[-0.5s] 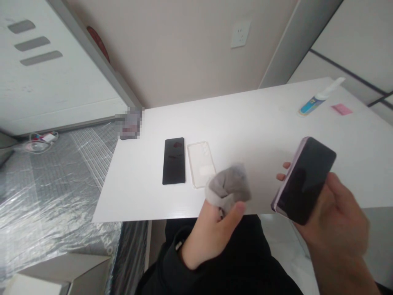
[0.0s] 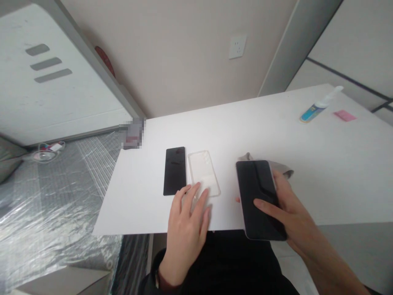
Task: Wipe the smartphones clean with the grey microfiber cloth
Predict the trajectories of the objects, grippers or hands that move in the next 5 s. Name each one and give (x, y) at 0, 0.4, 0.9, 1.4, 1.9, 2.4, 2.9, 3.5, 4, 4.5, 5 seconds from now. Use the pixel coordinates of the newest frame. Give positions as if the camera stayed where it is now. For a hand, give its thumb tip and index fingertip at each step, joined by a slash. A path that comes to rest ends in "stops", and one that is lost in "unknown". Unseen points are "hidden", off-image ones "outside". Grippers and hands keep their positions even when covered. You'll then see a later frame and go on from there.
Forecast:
black smartphone with pale lilac edges: (260, 200) (215, 187) (210, 188) (212, 191) (207, 183) (204, 177) (212, 187) (219, 209) (216, 207) (216, 205) (211, 192)
clear phone case: (203, 173) (203, 173) (203, 173) (203, 173) (203, 173) (208, 183) (216, 191) (223, 213) (220, 211) (220, 209) (215, 194)
left hand: (204, 208)/(209, 193) (199, 211)/(197, 196) (208, 214)/(196, 194) (211, 218)/(194, 192) (196, 210)/(197, 195) (192, 203)/(195, 191) (201, 221)/(200, 204) (213, 229)/(220, 223) (215, 224)/(218, 239) (211, 223)/(214, 238) (200, 214)/(200, 194)
right hand: (252, 192)/(257, 167) (211, 184)/(213, 160) (210, 186)/(210, 165) (217, 191)/(215, 172) (210, 208)/(210, 170) (203, 198)/(207, 173) (211, 209)/(222, 175) (220, 231)/(217, 203) (222, 222)/(218, 203) (226, 223)/(218, 199) (222, 212)/(220, 186)

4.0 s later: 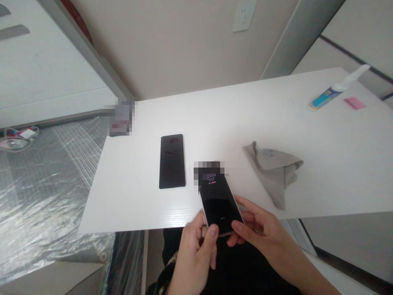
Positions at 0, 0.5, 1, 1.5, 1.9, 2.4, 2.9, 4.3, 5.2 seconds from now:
grey microfiber cloth: (274, 168) (274, 168) (274, 168) (269, 165) (301, 152) (215, 177) (212, 183) (281, 181) (270, 157)
black smartphone with pale lilac edges: (219, 202) (218, 199) (212, 185) (214, 183) (214, 184) (209, 167) (214, 165) (199, 163) (199, 163)
clear phone case: (219, 203) (219, 200) (214, 186) hidden hidden hidden hidden hidden hidden
left hand: (220, 221)/(221, 234) (214, 219)/(216, 233) (201, 209)/(200, 187) (210, 214)/(197, 189) (205, 212)/(197, 188) (213, 209)/(199, 179) (217, 206)/(196, 177) (207, 184)/(193, 166) (197, 182)/(160, 160)
right hand: (227, 219)/(219, 196) (231, 218)/(220, 192) (226, 207)/(222, 178) (273, 162)/(272, 150) (326, 139)/(295, 137) (215, 213)/(203, 205) (221, 216)/(205, 199) (298, 172)/(279, 169) (280, 157)/(257, 142)

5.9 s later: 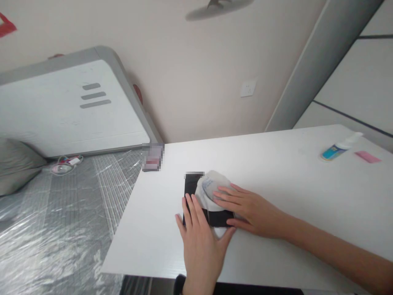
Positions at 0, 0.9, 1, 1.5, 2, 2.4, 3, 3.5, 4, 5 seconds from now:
grey microfiber cloth: (212, 189) outside outside (343, 201) (290, 218) (280, 207) stops
small spray bottle with blue label: (339, 148) (339, 148) (339, 148) (339, 148) (339, 148) (339, 148) (331, 155) (344, 222) (310, 212) hidden
right hand: (229, 225)/(213, 211) outside outside (378, 201)/(342, 196) (312, 224)/(287, 210) (281, 212)/(272, 186) (336, 143)/(325, 149) (329, 196)/(304, 175) (292, 204)/(275, 190) unknown

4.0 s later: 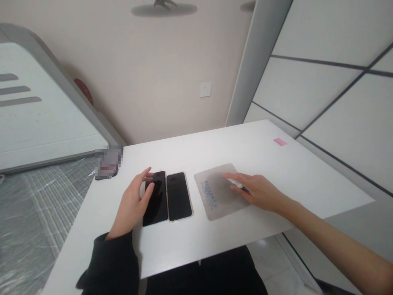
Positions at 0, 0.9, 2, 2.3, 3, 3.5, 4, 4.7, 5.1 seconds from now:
grey microfiber cloth: (220, 192) (220, 192) (220, 192) (220, 192) (225, 171) (181, 185) (179, 183) stops
white-backed smartphone: (156, 198) (156, 198) (141, 191) (136, 197) (164, 176) (163, 180) (164, 187) (180, 205) (165, 190)
small spray bottle with blue label: (245, 189) hidden (262, 134) stops
left hand: (153, 183)/(151, 170) (154, 183)/(154, 172) (150, 197)/(134, 182) (142, 206)/(124, 187) (159, 160)/(177, 155) (166, 166)/(176, 168) (168, 168)/(180, 168) (175, 174)/(180, 174) (170, 171)/(175, 168)

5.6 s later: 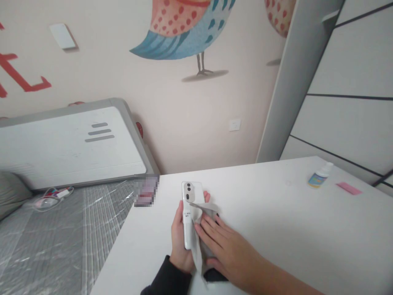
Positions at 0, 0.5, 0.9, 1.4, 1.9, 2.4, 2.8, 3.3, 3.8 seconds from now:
grey microfiber cloth: (204, 229) (220, 210) (237, 221) (245, 214) (228, 210) (221, 211) (216, 206) (220, 229) (213, 231)
white-backed smartphone: (191, 213) (215, 247) (214, 248) (213, 245) (219, 245) (223, 240) (223, 241) (222, 250) (212, 193)
left hand: (189, 201)/(206, 194) (210, 208)/(232, 218) (218, 215)/(236, 230) (225, 231)/(233, 252) (224, 221)/(225, 211) (209, 209)/(218, 204) (197, 203)/(219, 196) (197, 203)/(222, 200) (199, 205)/(214, 196)
right hand: (208, 256)/(195, 224) (215, 227)/(220, 191) (226, 217)/(231, 215) (237, 202)/(242, 205) (226, 213)/(224, 194) (228, 223)/(211, 196) (213, 234)/(210, 200) (224, 219)/(214, 207) (212, 237)/(202, 207)

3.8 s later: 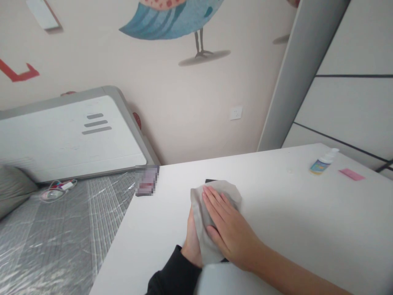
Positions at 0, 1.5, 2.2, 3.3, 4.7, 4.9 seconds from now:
grey microfiber cloth: (212, 217) (238, 194) (223, 225) (224, 227) (220, 226) (218, 220)
white-backed smartphone: (212, 182) (226, 198) (188, 202) (189, 207) (188, 208) (193, 212)
left hand: (199, 193)/(214, 184) (209, 183)/(204, 168) (172, 188)/(176, 175) (170, 196)/(172, 179) (171, 202)/(173, 185) (179, 205)/(175, 186)
right hand: (211, 223)/(202, 195) (228, 186)/(220, 192) (213, 209)/(207, 209) (218, 206)/(209, 210) (218, 211)/(210, 212) (216, 211)/(211, 217)

